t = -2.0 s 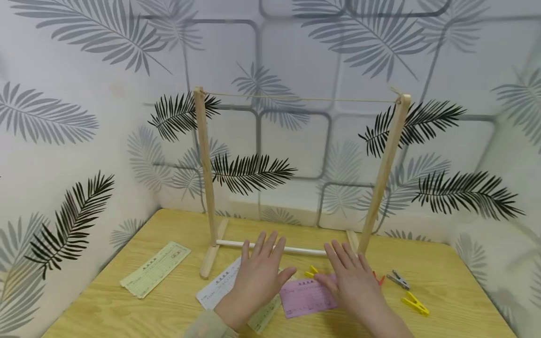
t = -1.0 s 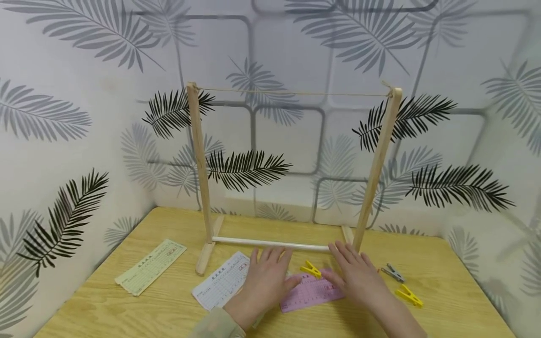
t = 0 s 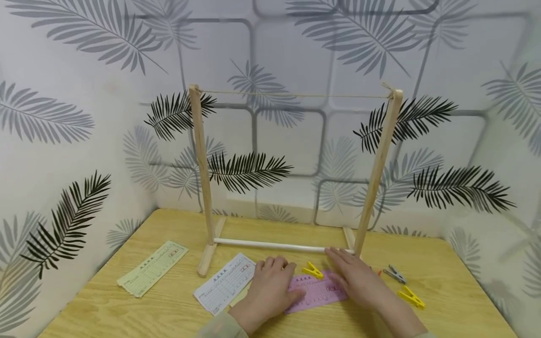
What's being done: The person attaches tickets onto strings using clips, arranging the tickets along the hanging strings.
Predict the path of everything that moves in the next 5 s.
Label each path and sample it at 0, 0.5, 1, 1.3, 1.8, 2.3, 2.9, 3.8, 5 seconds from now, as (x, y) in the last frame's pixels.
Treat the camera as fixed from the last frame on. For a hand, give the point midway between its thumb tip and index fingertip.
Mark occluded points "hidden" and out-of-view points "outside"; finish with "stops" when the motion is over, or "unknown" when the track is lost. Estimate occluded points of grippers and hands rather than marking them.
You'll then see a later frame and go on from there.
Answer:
pink ticket: (314, 292) (315, 292) (315, 292) (315, 292) (315, 293) (314, 292) (313, 294) (310, 294) (293, 258)
yellow clip: (313, 271) (313, 271) (313, 271) (313, 272) (314, 273) (319, 272) (322, 267) (324, 254) (333, 231)
left hand: (299, 271) (298, 276) (299, 279) (298, 279) (298, 280) (298, 282) (299, 282) (297, 274) (277, 243)
right hand: (324, 254) (316, 253) (313, 256) (311, 259) (313, 260) (319, 264) (322, 261) (324, 244) (333, 220)

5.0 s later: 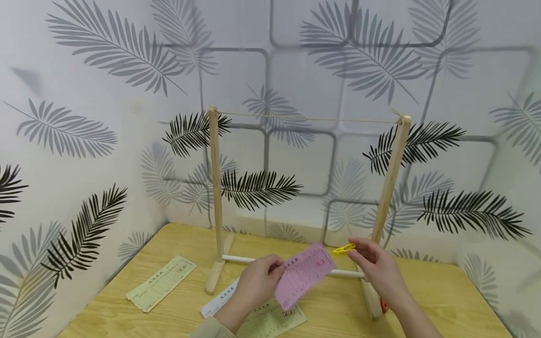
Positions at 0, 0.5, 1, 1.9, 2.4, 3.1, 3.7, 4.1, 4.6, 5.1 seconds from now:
pink ticket: (303, 276) (283, 241) (264, 212) (246, 174) (242, 166) (240, 162) (240, 160) stops
yellow clip: (343, 250) (339, 230) (328, 198) (283, 131) (259, 113) (247, 104) (242, 110) (240, 117) stops
left hand: (286, 261) (268, 236) (252, 215) (239, 183) (233, 175) (230, 172) (230, 169) stops
right hand: (343, 238) (338, 221) (325, 189) (283, 126) (260, 108) (248, 98) (243, 105) (241, 109) (241, 113) (241, 113)

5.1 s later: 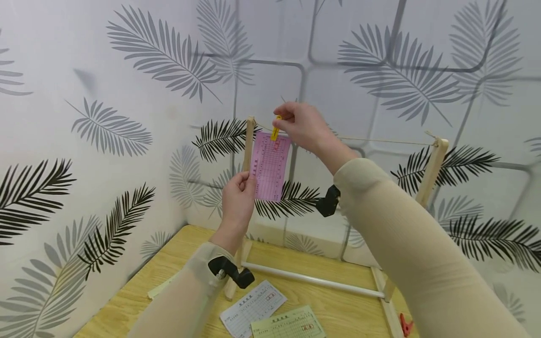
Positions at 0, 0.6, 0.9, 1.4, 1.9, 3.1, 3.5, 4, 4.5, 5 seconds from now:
left hand: (258, 174) (257, 176) (255, 179) (256, 189) (256, 202) (298, 253) (305, 269) (303, 283) (304, 297) (305, 302)
right hand: (275, 123) (277, 122) (280, 122) (295, 132) (315, 172) (381, 261) (395, 274) (407, 281) (418, 289) (427, 294)

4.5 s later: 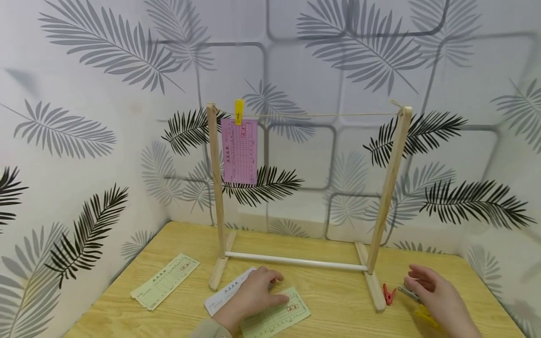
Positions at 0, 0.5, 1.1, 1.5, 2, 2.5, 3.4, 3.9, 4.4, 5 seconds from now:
left hand: (288, 280) (288, 285) (288, 286) (288, 288) (287, 291) (285, 290) (288, 287) (283, 295) (283, 295) (284, 286)
right hand: (397, 261) (406, 264) (407, 270) (406, 275) (404, 279) (403, 282) (410, 287) (410, 296) stops

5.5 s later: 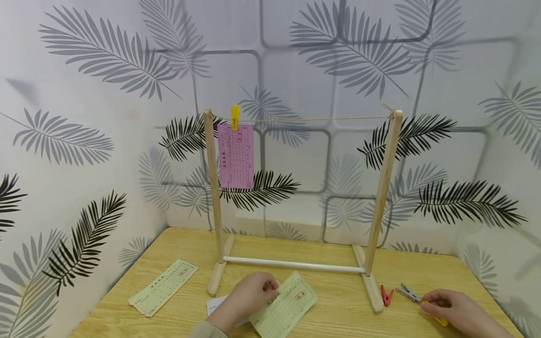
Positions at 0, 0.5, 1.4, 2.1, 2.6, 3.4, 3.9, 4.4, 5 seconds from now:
pale green ticket: (283, 307) (286, 301) (288, 290) (284, 278) (283, 272) (280, 244) (276, 218) (274, 199) (275, 185)
yellow clip: (436, 315) (435, 312) (426, 300) (416, 291) (409, 282) (393, 241) (369, 202) (339, 168) (310, 128)
left hand: (280, 283) (281, 277) (280, 268) (276, 258) (274, 252) (269, 230) (265, 208) (263, 191) (263, 179)
right hand: (408, 292) (408, 290) (411, 278) (409, 274) (402, 267) (388, 231) (366, 195) (338, 163) (311, 127)

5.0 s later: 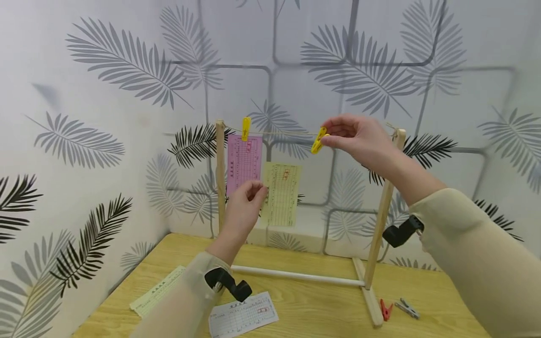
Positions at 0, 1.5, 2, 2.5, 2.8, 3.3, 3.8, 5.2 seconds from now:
pale green ticket: (281, 194) (280, 174) (280, 172) (282, 172) (281, 172) (279, 172) (278, 173) (280, 169)
yellow clip: (319, 141) (285, 124) (284, 128) (285, 133) stops
left hand: (269, 188) (268, 168) (268, 167) (269, 168) (268, 168) (266, 167) (266, 168) (260, 173)
right hand: (319, 140) (284, 119) (283, 124) (284, 129) (283, 130) (280, 132) (279, 131) (308, 140)

